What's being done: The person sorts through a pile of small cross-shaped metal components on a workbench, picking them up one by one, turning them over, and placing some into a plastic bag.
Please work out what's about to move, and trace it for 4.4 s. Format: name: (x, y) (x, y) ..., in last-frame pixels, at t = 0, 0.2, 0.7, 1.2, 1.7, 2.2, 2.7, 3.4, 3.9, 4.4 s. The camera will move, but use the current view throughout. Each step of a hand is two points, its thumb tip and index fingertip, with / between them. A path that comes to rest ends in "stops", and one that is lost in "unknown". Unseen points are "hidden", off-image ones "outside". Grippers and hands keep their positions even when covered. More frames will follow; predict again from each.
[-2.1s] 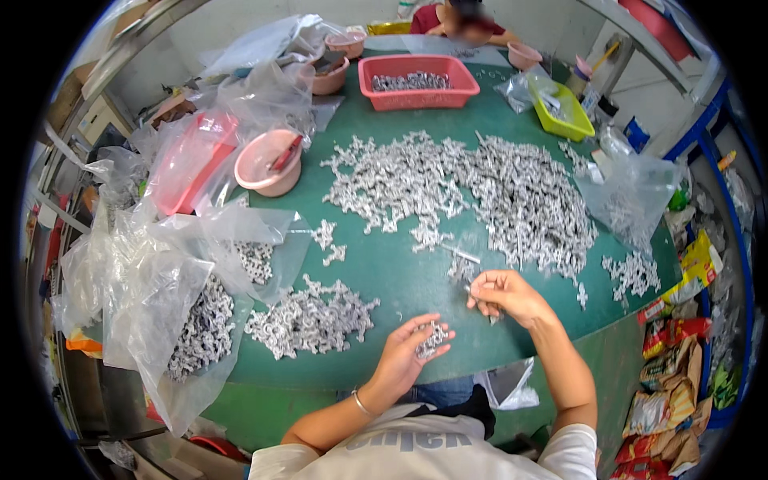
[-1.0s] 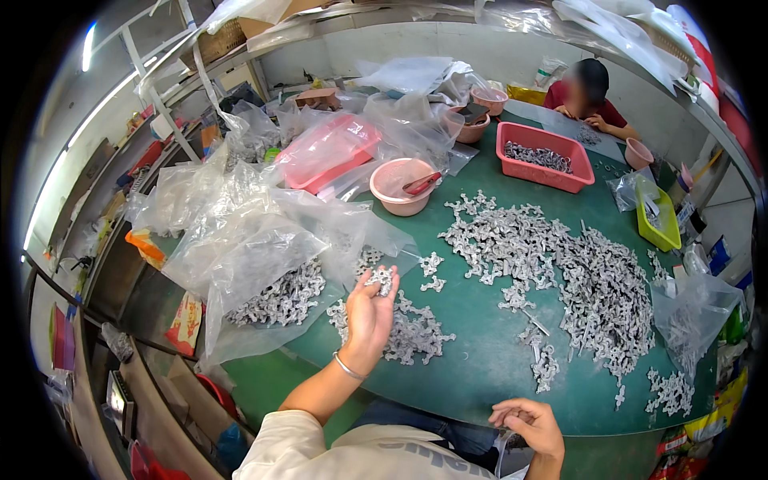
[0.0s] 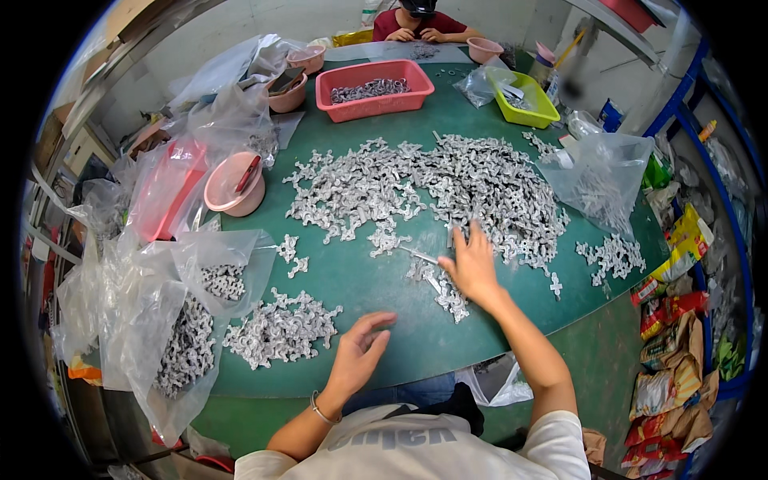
sword-shaped metal cross: hidden hidden hidden hidden hidden (408, 290) (413, 310) (406, 312) (399, 311) hidden
bunch of thin metal strips: hidden hidden hidden hidden hidden (426, 271) (438, 290) (437, 295) (440, 299) (437, 263)
right hand: (446, 259)/(459, 227) (431, 299)/(434, 269) (478, 253)/(479, 246) (431, 246)/(434, 234) (427, 222)/(426, 227) (413, 279)/(405, 265) (410, 308)/(416, 294) (410, 310)/(423, 302) (417, 306)/(411, 303) (426, 269)/(425, 269)

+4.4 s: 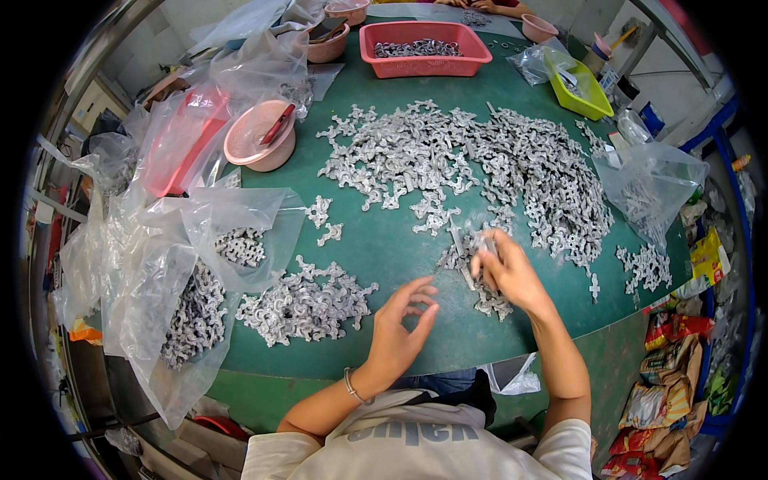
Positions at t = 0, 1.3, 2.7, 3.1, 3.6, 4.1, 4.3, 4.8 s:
bunch of thin metal strips: (488, 248) (513, 255) (560, 270) (543, 271) (534, 273) (542, 272) (549, 284) (635, 168)
left hand: (433, 310)/(432, 281) (436, 264)/(431, 260) (437, 256)/(444, 245) (454, 271)/(460, 263) (473, 253)/(470, 248) (525, 284)/(526, 267) (515, 291)/(520, 271) (498, 284)/(504, 270)
right hand: (477, 254)/(474, 253) (513, 253)/(497, 251) (541, 260)/(546, 279) (533, 263)/(531, 257) (523, 269)/(525, 266) (540, 261)/(532, 269) (569, 259)/(556, 268) (645, 159)/(643, 157)

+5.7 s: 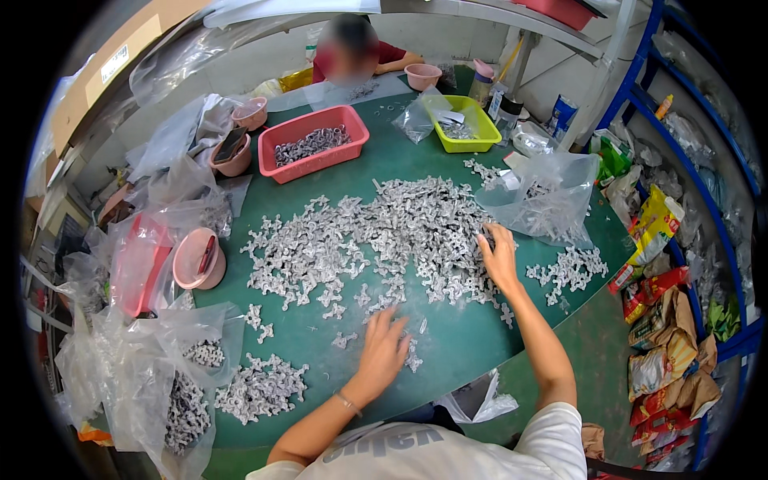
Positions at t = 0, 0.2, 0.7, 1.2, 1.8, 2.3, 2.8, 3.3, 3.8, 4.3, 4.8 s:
large pile of metal crosses: (434, 236) (437, 236) (430, 251) (400, 269) stops
ornate metal cross: hidden hidden hidden hidden (398, 373) (390, 395) (387, 402) (381, 403) (385, 401) (377, 400) (384, 409)
left hand: (408, 337)/(408, 317) (441, 282)/(441, 253) (426, 280)/(427, 260) (365, 315)/(368, 294) (388, 383)/(389, 358) (381, 408)/(381, 384) (377, 415)/(377, 391) (374, 411)/(375, 391) (367, 398)/(379, 392) (364, 399)/(374, 388) (369, 414)/(381, 406)
right hand: (479, 240)/(487, 225) (471, 248)/(486, 234) (442, 289)/(450, 272) (406, 319)/(397, 311) (409, 383)/(402, 386) (402, 407)/(403, 394) (397, 412)/(400, 399) (397, 409)/(398, 400) (401, 396)/(396, 404) (385, 410)/(390, 401) (388, 422)/(397, 414)

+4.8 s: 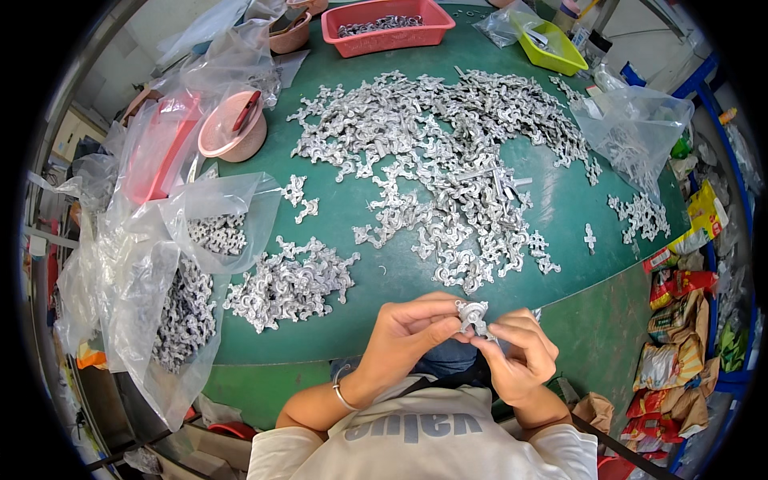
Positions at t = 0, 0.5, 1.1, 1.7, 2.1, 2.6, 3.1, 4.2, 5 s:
ornate metal cross: (473, 318) (480, 326) (486, 333) (486, 332) (455, 338) (409, 307) (422, 314) (417, 317) hidden
ornate metal cross: hidden hidden hidden hidden hidden (495, 271) (468, 307) (465, 308) hidden
left hand: (453, 322)/(469, 313) (459, 326)/(475, 319) (465, 330)/(482, 325) (466, 324)/(483, 323) (449, 318)/(451, 328) (411, 283)/(422, 289) (459, 321)/(466, 290) (448, 305)/(460, 301) (431, 298)/(437, 278)
right hand: (471, 338)/(493, 325) (467, 354)/(494, 340) (460, 364)/(492, 351) (466, 361)/(493, 349) (479, 327)/(476, 328) (488, 275)/(493, 263) (479, 308)/(480, 278) (487, 307)/(477, 316) (489, 264)/(492, 257)

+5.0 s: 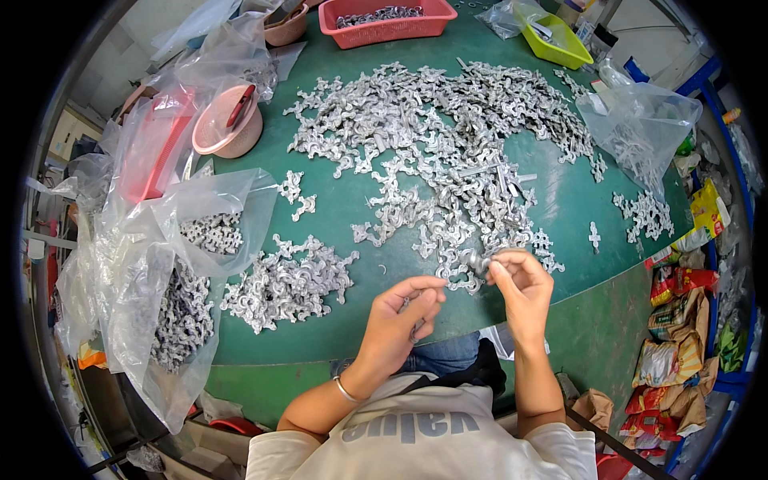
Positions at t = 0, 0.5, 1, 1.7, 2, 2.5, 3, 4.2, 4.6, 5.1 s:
ornate metal cross: (480, 264) (465, 306) (468, 313) (477, 322) (480, 325) (499, 335) (494, 335) stops
left hand: (433, 299)/(439, 278) (450, 317)/(451, 297) (451, 322)/(450, 304) (456, 327)/(458, 311) (458, 329)/(461, 313) (476, 332)/(487, 313) (471, 332)/(480, 316) (465, 337)/(474, 318) stops
right hand: (493, 264)/(495, 257) (489, 307)/(486, 292) (486, 319)/(485, 302) (495, 329)/(496, 311) (501, 335)/(503, 319) (500, 354)/(518, 340) (503, 356)/(519, 338) (501, 346)/(510, 331) (505, 355)/(513, 334) (507, 353)/(513, 335)

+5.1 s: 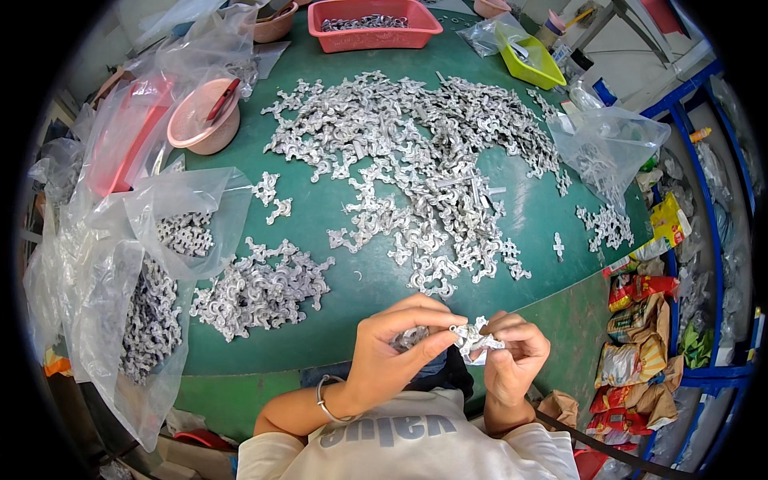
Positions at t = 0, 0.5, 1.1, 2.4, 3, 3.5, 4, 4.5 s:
ornate metal cross: hidden hidden (483, 287) (444, 332) (269, 294) hidden hidden hidden
ornate metal cross: hidden hidden hidden hidden hidden (430, 305) (431, 327) (424, 323)
left hand: (452, 336)/(458, 323) (447, 321)/(446, 335) (284, 279)/(278, 285) (419, 346)/(419, 332) (293, 295)/(289, 289) (407, 332)/(408, 302) (412, 328)/(410, 321) (393, 316)/(392, 320)
right hand: (491, 352)/(495, 335) (503, 332)/(494, 342) (472, 297)/(478, 283) (457, 328)/(446, 312) (437, 291)/(443, 270) (449, 309)/(447, 308) (457, 317)/(451, 333) (461, 308)/(449, 327)

